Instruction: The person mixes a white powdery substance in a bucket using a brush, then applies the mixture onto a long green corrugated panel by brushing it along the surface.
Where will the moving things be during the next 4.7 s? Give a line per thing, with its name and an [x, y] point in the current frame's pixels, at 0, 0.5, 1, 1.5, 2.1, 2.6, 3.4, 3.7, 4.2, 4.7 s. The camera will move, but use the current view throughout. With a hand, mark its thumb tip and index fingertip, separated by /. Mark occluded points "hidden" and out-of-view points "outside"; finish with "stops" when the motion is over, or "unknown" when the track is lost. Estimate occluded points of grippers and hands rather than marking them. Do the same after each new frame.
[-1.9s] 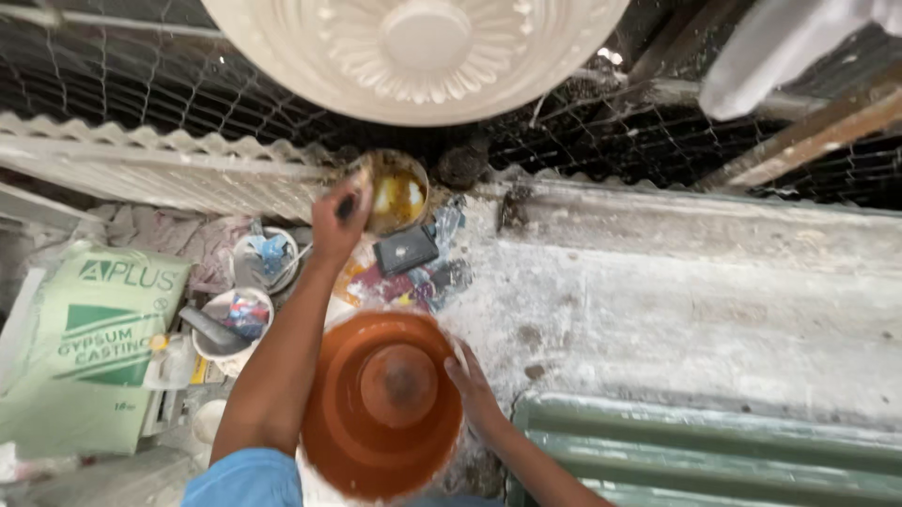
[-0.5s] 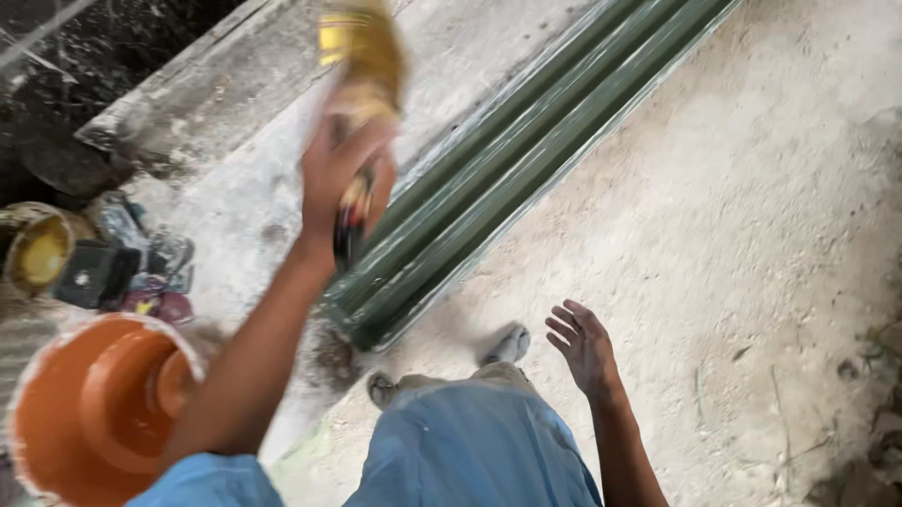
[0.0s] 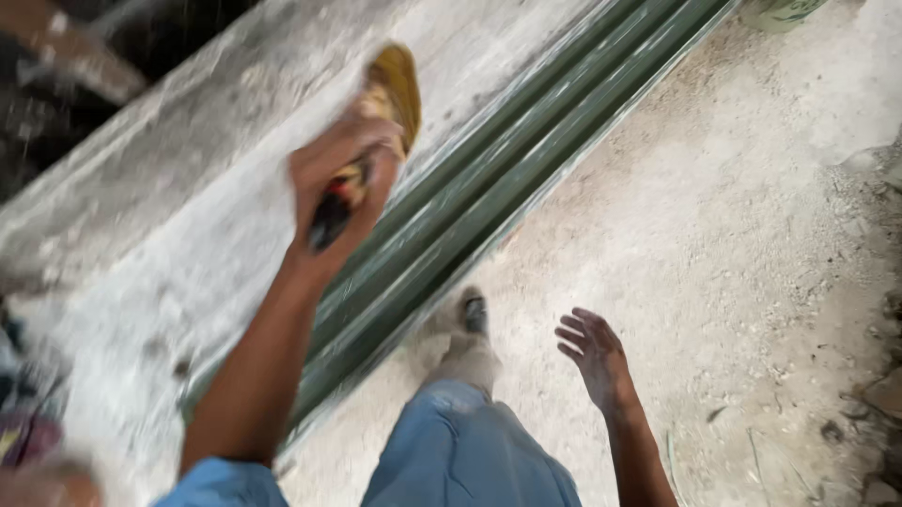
paintbrush with yellow bristles and black-tipped handle: [369, 138] outside outside outside outside outside outside outside outside outside
left hand: [373, 142]/[376, 135] outside outside outside outside outside outside outside outside outside
right hand: [594, 319]/[574, 307] [704, 178]/[682, 173] [762, 52]/[736, 62] outside outside outside outside outside outside [787, 8]/[762, 19]

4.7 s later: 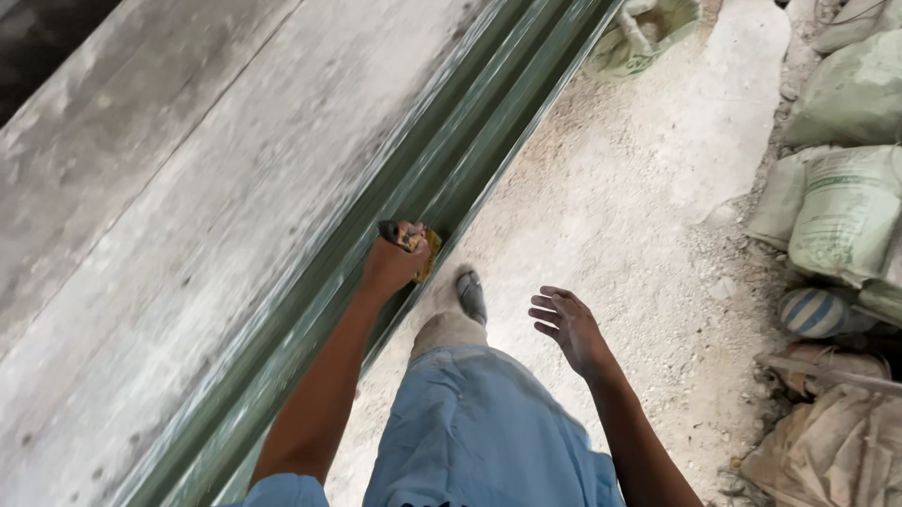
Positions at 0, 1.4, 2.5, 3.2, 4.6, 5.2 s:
paintbrush with yellow bristles and black-tipped handle: [411, 239] outside outside outside [500, 241] [569, 155]
left hand: [424, 241]/[416, 232] outside outside outside [493, 256]/[500, 236] [568, 168]/[573, 147]
right hand: [558, 296]/[542, 290] outside outside outside [532, 371]/[519, 356] [570, 270]/[555, 265]

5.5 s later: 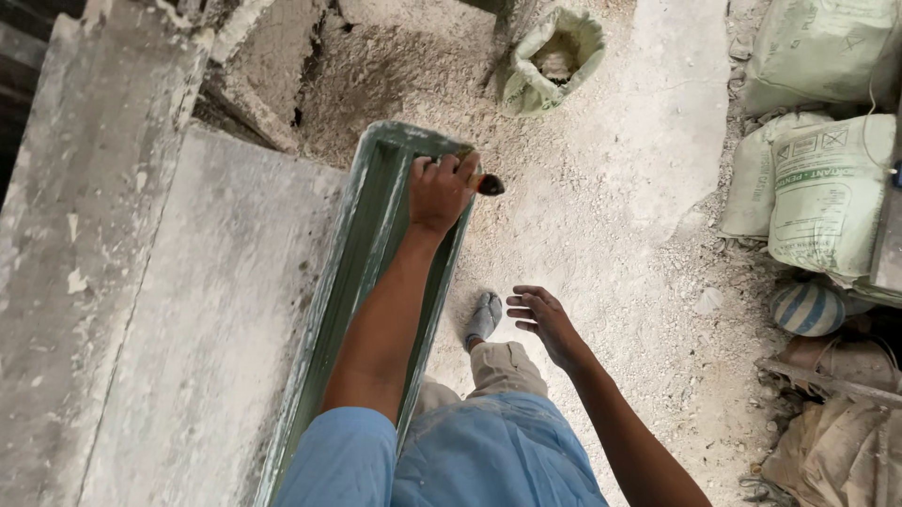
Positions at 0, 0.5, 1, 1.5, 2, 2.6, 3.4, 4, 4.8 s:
paintbrush with yellow bristles and black-tipped handle: [467, 175] [446, 168] [438, 170] [333, 205] [337, 240] [343, 332] outside outside outside
left hand: [471, 178]/[473, 148] [459, 175]/[455, 149] [444, 165]/[443, 147] [347, 195]/[336, 179] [349, 235]/[340, 219] [357, 337]/[351, 317] outside outside outside
right hand: [526, 296]/[514, 291] [535, 288]/[522, 284] [517, 283]/[506, 280] [512, 281]/[499, 277] [488, 302]/[476, 296] [481, 415]/[470, 401] outside outside outside

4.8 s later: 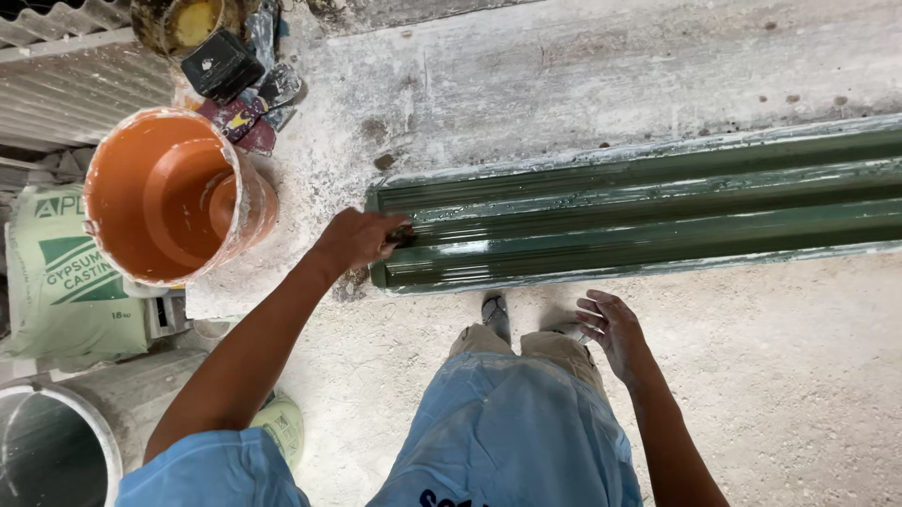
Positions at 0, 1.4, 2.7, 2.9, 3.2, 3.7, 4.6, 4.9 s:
paintbrush with yellow bristles and black-tipped handle: [392, 237] [666, 246] outside outside outside outside outside outside
left hand: [390, 251]/[404, 221] [657, 245]/[687, 226] outside outside outside outside outside outside
right hand: [605, 299]/[590, 295] [730, 344]/[709, 330] outside outside outside outside outside outside

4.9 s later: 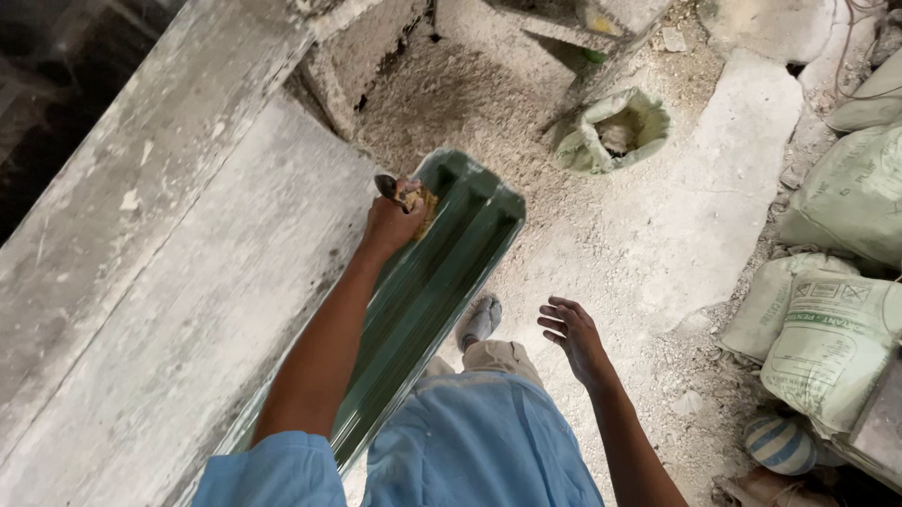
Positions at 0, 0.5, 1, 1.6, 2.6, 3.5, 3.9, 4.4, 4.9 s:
paintbrush with yellow bristles and black-tipped handle: [409, 201] [394, 242] [307, 382] outside outside outside outside outside outside
left hand: [419, 208]/[416, 193] [404, 249]/[399, 229] [317, 394]/[317, 363] outside outside outside outside outside outside
right hand: [561, 307]/[549, 300] [524, 307]/[511, 300] [459, 435]/[451, 419] outside outside outside outside outside outside

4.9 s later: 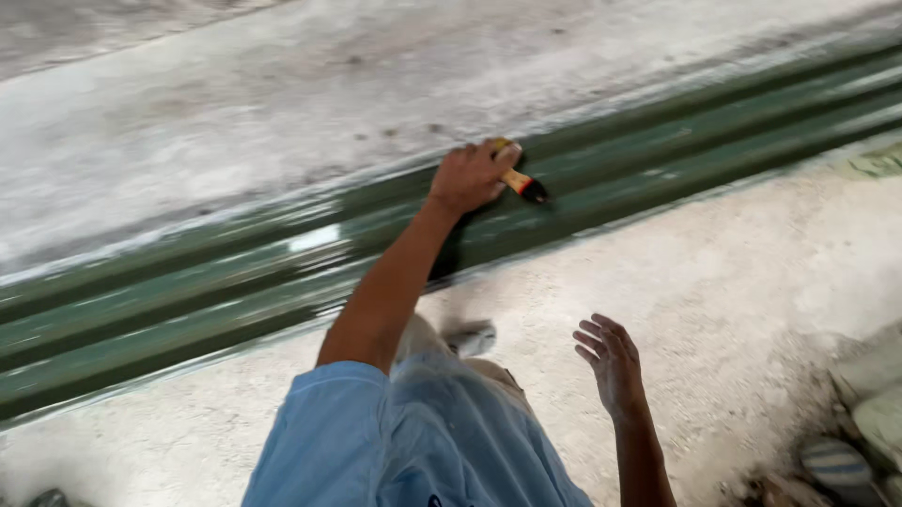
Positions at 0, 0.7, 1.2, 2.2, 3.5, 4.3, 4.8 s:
paintbrush with yellow bristles and black-tipped handle: [513, 172] [682, 109] [796, 85] [889, 61] [613, 136] [364, 226] [162, 302]
left hand: [501, 175]/[517, 145] [667, 102]/[699, 71] [781, 93]/[811, 51] outside [627, 136]/[610, 129] [362, 229]/[349, 209] [146, 312]/[144, 288]
right hand: [606, 329]/[594, 315] [771, 270]/[752, 260] [879, 208]/[855, 203] outside [744, 134]/[733, 131] [421, 229]/[413, 231] [325, 238]/[319, 238]

